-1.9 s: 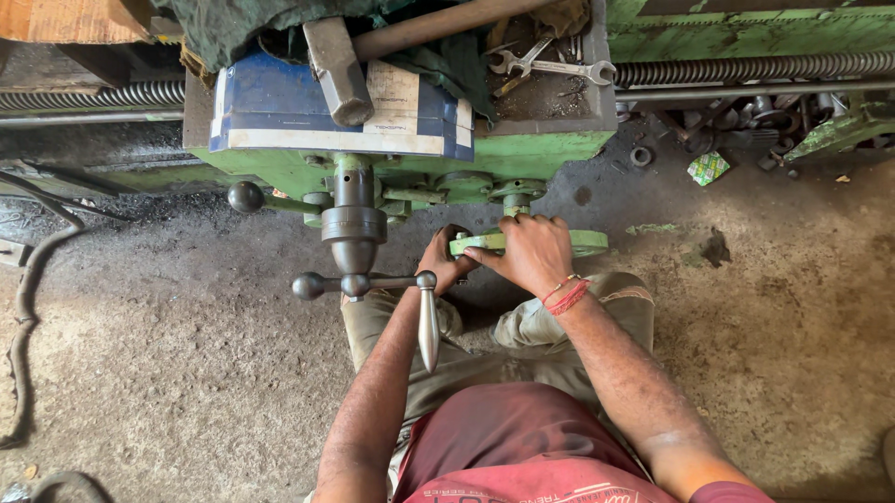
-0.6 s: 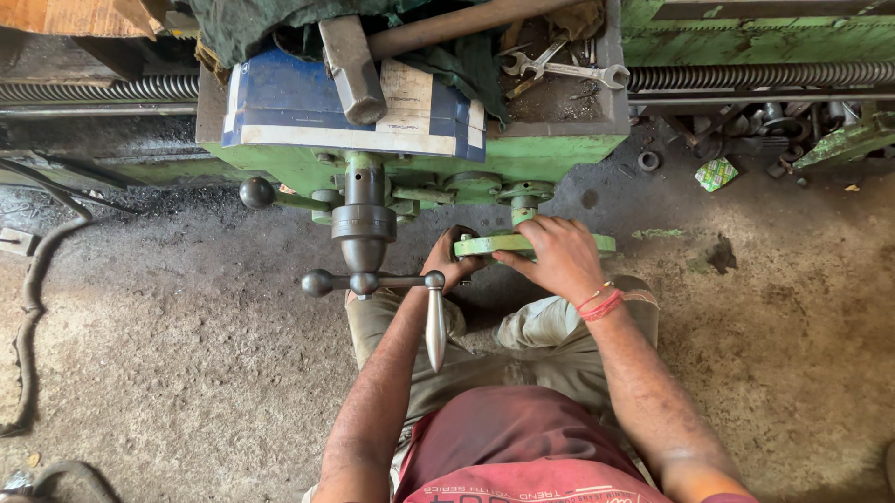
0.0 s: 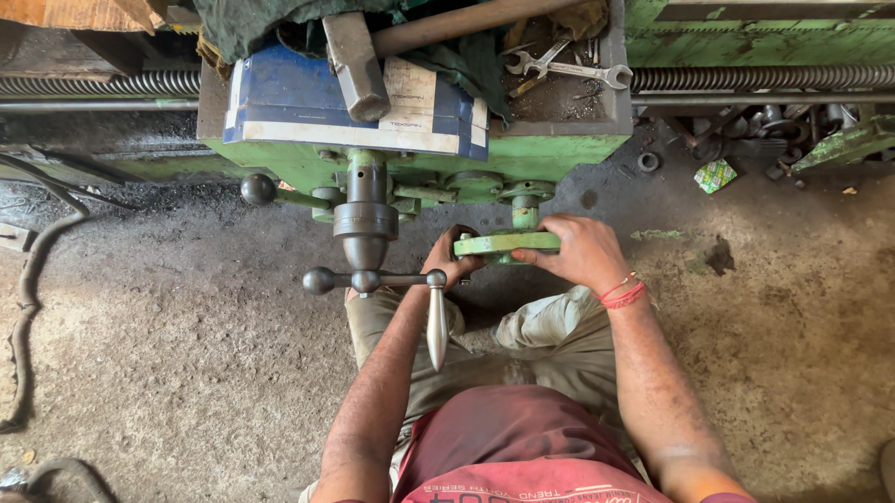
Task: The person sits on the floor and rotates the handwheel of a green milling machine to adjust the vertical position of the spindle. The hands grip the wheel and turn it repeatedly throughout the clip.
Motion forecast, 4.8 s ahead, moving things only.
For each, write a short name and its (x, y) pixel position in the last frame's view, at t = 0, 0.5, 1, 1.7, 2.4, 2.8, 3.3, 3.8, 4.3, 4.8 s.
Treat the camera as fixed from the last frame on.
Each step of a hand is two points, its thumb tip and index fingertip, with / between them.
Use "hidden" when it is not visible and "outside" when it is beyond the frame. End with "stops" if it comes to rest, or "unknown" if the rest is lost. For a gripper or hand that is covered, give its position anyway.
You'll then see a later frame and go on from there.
left hand: (483, 260)/(475, 237) (483, 262)/(474, 238) (482, 262)/(475, 240) (489, 260)/(479, 231) (514, 250)/(503, 234) (513, 249)/(501, 233) (509, 249)/(500, 233) stops
right hand: (513, 259)/(546, 239) (535, 258)/(561, 245) (527, 257)/(554, 245) (522, 256)/(553, 244) (516, 256)/(551, 243) (515, 256)/(549, 243) (513, 256)/(547, 241) (509, 256)/(539, 240) stops

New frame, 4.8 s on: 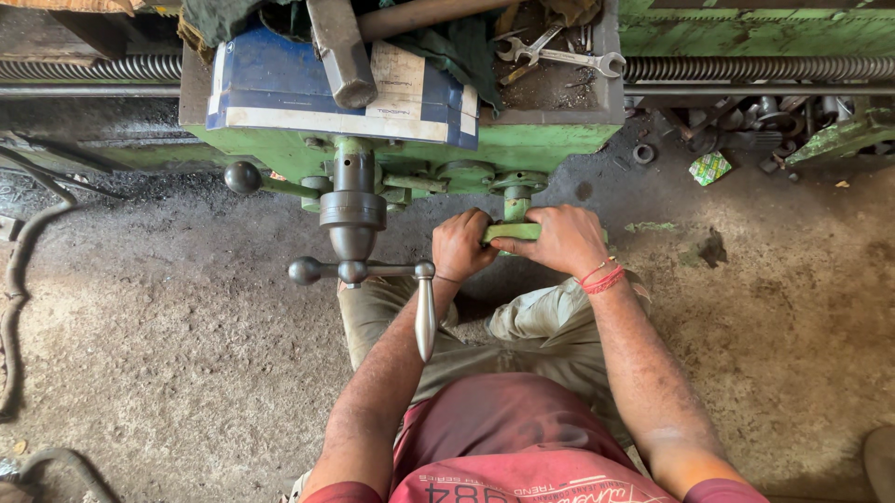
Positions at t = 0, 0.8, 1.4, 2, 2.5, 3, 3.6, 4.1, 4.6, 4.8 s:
right hand: (495, 248)/(527, 230) (491, 248)/(522, 226) (488, 249)/(521, 227) (487, 250)/(524, 229) (485, 250)/(522, 229) (483, 250)/(520, 228) (482, 250)/(517, 228) (486, 246)/(517, 224) (533, 249)/(557, 230) (548, 247)/(568, 222)

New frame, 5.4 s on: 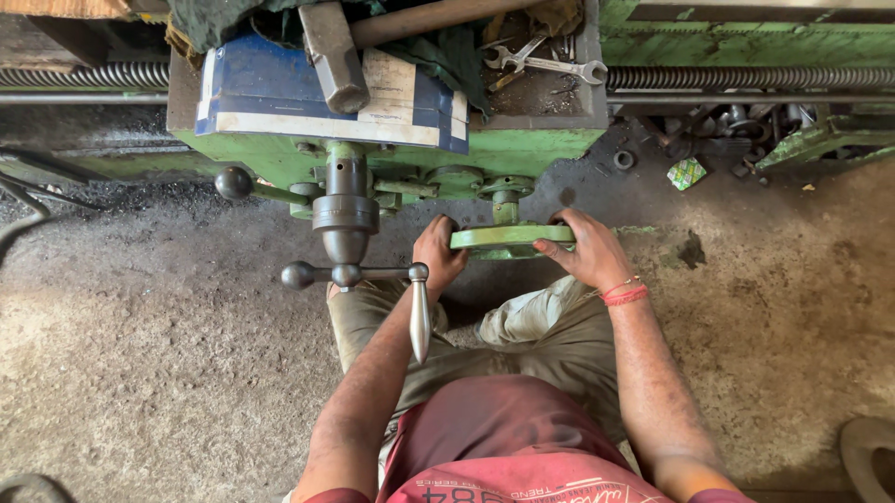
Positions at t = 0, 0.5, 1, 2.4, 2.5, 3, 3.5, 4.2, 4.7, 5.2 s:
left hand: (466, 243)/(455, 232) (499, 243)/(492, 222) (499, 239)/(486, 224) (491, 244)/(478, 231) (491, 245)/(479, 230) (492, 241)/(479, 231) (491, 241)/(476, 232) (487, 243)/(475, 231) stops
right hand: (534, 245)/(557, 225) (531, 243)/(557, 220) (526, 243)/(553, 219) (518, 248)/(542, 224) (517, 248)/(543, 224) (516, 248)/(541, 226) (514, 249)/(540, 227) stops

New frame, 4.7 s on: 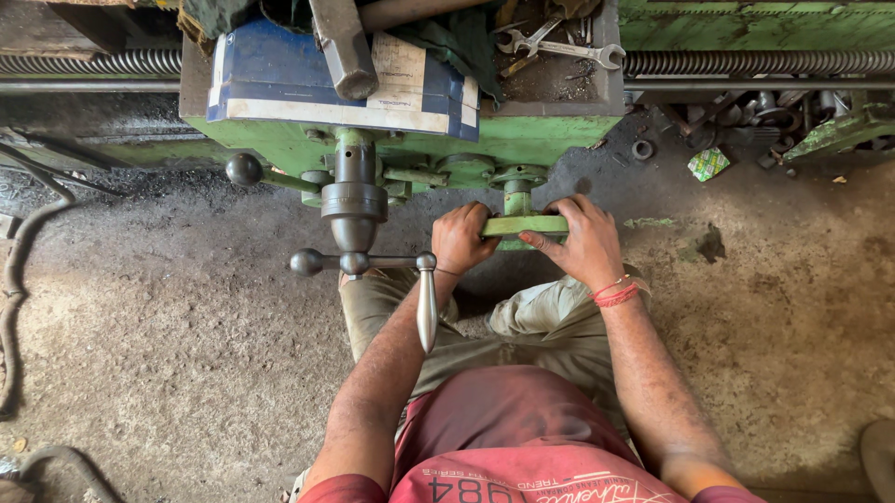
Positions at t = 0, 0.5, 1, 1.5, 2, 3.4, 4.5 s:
right hand: (521, 239)/(550, 216) (519, 239)/(551, 214) (518, 238)/(550, 214) (515, 240)/(548, 214) (513, 240)/(547, 216) (507, 242)/(545, 216) (502, 243)/(542, 216)

